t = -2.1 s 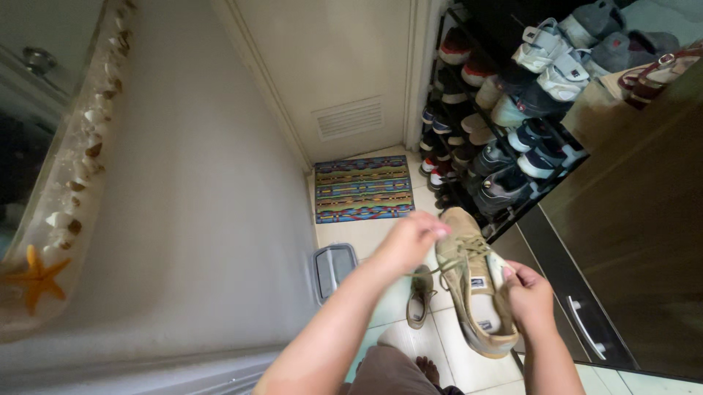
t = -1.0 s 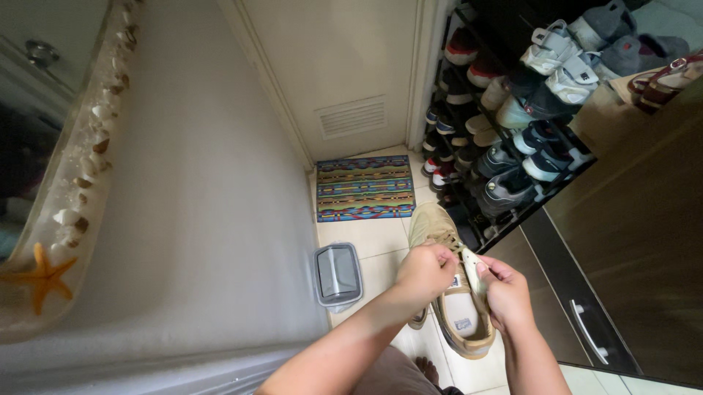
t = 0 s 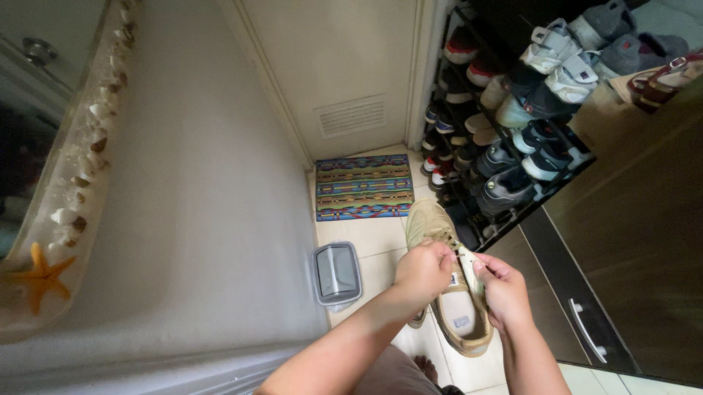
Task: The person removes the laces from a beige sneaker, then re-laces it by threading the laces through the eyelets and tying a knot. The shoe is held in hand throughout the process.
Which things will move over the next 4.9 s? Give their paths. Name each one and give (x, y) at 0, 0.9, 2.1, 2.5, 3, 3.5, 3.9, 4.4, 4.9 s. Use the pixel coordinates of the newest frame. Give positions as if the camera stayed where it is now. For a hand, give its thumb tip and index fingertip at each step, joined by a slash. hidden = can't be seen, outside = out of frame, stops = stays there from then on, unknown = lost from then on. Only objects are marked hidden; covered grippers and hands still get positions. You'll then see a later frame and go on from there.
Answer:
beige sneaker: (455, 281) (448, 275) (433, 254) (424, 252) (437, 255) (426, 252) (436, 261) (444, 280) (442, 263)
olive-tan shoelace: (444, 240) (443, 230) (458, 237) (467, 244) (448, 227) (452, 234) (444, 229) (459, 246) (456, 234)
left hand: (451, 256)/(449, 257) (457, 251)/(452, 244) (420, 234)/(411, 238) (412, 231)/(403, 235) (424, 234)/(414, 239) (414, 229)/(405, 233) (422, 238)/(419, 231) (429, 269)/(439, 249) (423, 259)/(443, 240)
right hand: (475, 262)/(467, 255) (470, 260)/(467, 256) (558, 249)/(548, 245) (674, 262)/(673, 258) (464, 251)/(465, 251) (533, 258)/(533, 256) (458, 273)/(471, 259) (454, 266)/(458, 263) (467, 258)/(454, 249)

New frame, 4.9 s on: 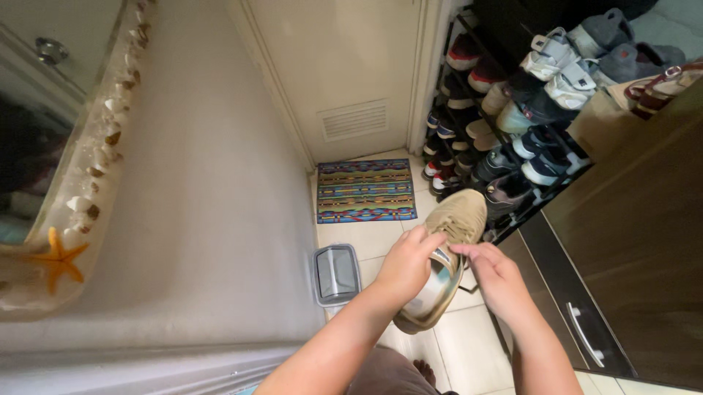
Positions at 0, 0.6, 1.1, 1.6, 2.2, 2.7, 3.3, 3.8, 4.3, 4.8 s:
beige sneaker: (443, 260) (440, 262) (445, 262) (452, 262) (449, 268) (442, 279) (452, 263) (453, 245) (451, 241) (450, 239)
olive-tan shoelace: (457, 233) (449, 238) (457, 239) (466, 235) (460, 235) (467, 264) (464, 232) (465, 223) (462, 224) (457, 219)
left hand: (424, 257)/(444, 238) (427, 256)/(437, 251) (434, 264)/(448, 258) (433, 264)/(453, 259) (433, 266)/(451, 261) (430, 262)/(435, 246) (438, 259)/(444, 239) (440, 234)/(437, 233) (439, 235)/(434, 233) (428, 226)/(425, 227)
right hand: (467, 256)/(455, 247) (456, 262)/(458, 253) (464, 264)/(475, 254) (468, 250)/(487, 255) (462, 247)/(462, 242) (580, 222)/(584, 217) (472, 263)/(479, 250) (469, 255)/(477, 232) (450, 255)/(451, 251) (413, 295)/(415, 289)

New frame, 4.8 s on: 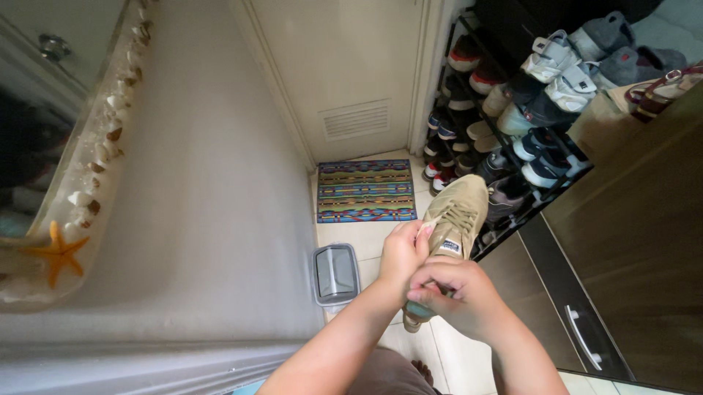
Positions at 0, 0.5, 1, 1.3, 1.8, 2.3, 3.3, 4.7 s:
beige sneaker: (450, 239) (453, 246) (452, 246) (452, 248) (452, 252) (459, 269) (459, 268) (471, 247)
olive-tan shoelace: (458, 218) (444, 227) (443, 235) (453, 227) (449, 244) (457, 260) (446, 247) (468, 225)
left hand: (429, 226)/(426, 227) (433, 229)/(436, 226) (435, 231)/(437, 230) (441, 236)/(439, 235) (442, 247)/(441, 242) (448, 258)/(447, 255) (445, 255)/(447, 249) (437, 246)/(437, 233)
right hand: (414, 294)/(415, 288) (473, 233)/(462, 215) (458, 237)/(457, 233) (457, 237)/(458, 236) (455, 235)/(449, 235) (450, 215)/(445, 214) (316, 261)/(308, 266) (496, 246)/(502, 246)

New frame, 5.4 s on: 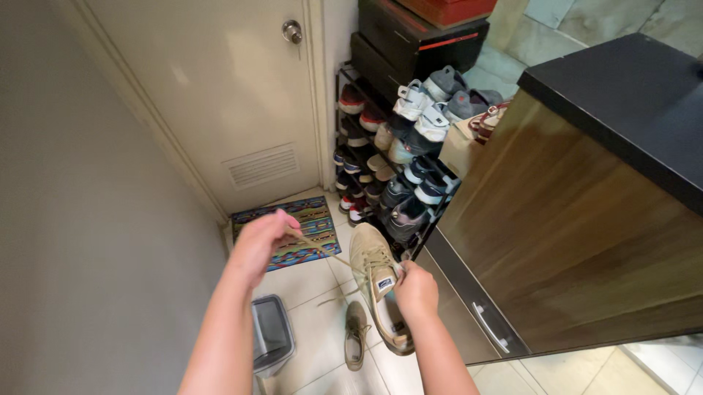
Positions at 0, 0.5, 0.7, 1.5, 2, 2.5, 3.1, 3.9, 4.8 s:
beige sneaker: (380, 285) (366, 288) (355, 293) (345, 286) (340, 287) (341, 286) (340, 285) (341, 275) (333, 291)
olive-tan shoelace: (354, 264) (337, 276) (338, 271) (327, 252) (333, 252) (333, 252) (323, 254) (326, 246) (382, 267)
left hand: (280, 217)/(292, 229) (272, 208)/(281, 210) (326, 237)/(325, 233) (341, 272)/(342, 266) (336, 267)/(328, 254) (338, 270)/(329, 259) (344, 269)/(343, 261) (340, 262)/(345, 257) (336, 274)/(338, 270)
right hand: (400, 271)/(401, 266) (383, 275)/(385, 276) (373, 277)/(374, 277) (362, 270)/(357, 270) (359, 271)/(356, 268) (357, 271)/(356, 268) (357, 271)/(355, 268) (360, 260)/(356, 258) (501, 220)/(492, 230)

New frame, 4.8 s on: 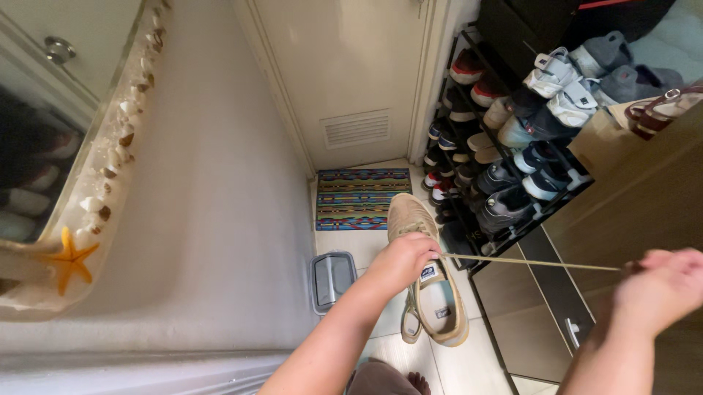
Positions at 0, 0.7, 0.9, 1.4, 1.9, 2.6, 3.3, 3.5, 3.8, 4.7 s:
beige sneaker: (428, 271) (449, 245) (447, 242) (432, 260) (444, 266) (450, 258) (451, 256) (453, 257) (451, 257) (443, 252)
olive-tan shoelace: (483, 259) (453, 219) (453, 218) (449, 238) (455, 239) (459, 236) (462, 234) (465, 235) (460, 233) (449, 223)
left hand: (435, 254)/(438, 251) (437, 253)/(431, 244) (425, 240)/(421, 236) (416, 237)/(415, 237) (429, 246)/(427, 245) (435, 247)/(432, 247) (433, 245)/(431, 244) (436, 243)/(433, 244) (435, 246)/(432, 245) (436, 246)/(437, 237)
right hand: (674, 243)/(654, 253) (469, 245)/(476, 244) (472, 249)/(479, 244) (483, 251)/(479, 241) (449, 251)/(447, 246) (445, 251)/(447, 249) (449, 249)/(449, 246) (447, 247)/(449, 246) (446, 243)/(452, 237) (470, 249)/(470, 247)

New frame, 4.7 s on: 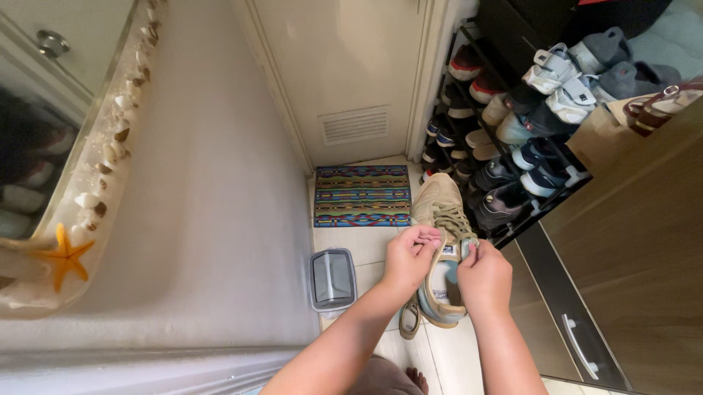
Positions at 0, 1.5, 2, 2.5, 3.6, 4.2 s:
beige sneaker: (444, 249) (473, 259) (479, 263) (442, 267) (439, 264) (436, 261)
olive-tan shoelace: (449, 219) (456, 238) (454, 245) (434, 231) (428, 226) (424, 226)
left hand: (437, 243)/(438, 234) (388, 212)/(396, 218) (365, 183)/(372, 187) (460, 256)/(465, 249) (443, 245)/(443, 241) (445, 244)/(443, 246)
right hand: (471, 245)/(471, 244) (508, 254)/(507, 248) (512, 259)/(510, 256) (470, 253)/(467, 247) (462, 251)/(461, 246) (458, 249)/(458, 246)

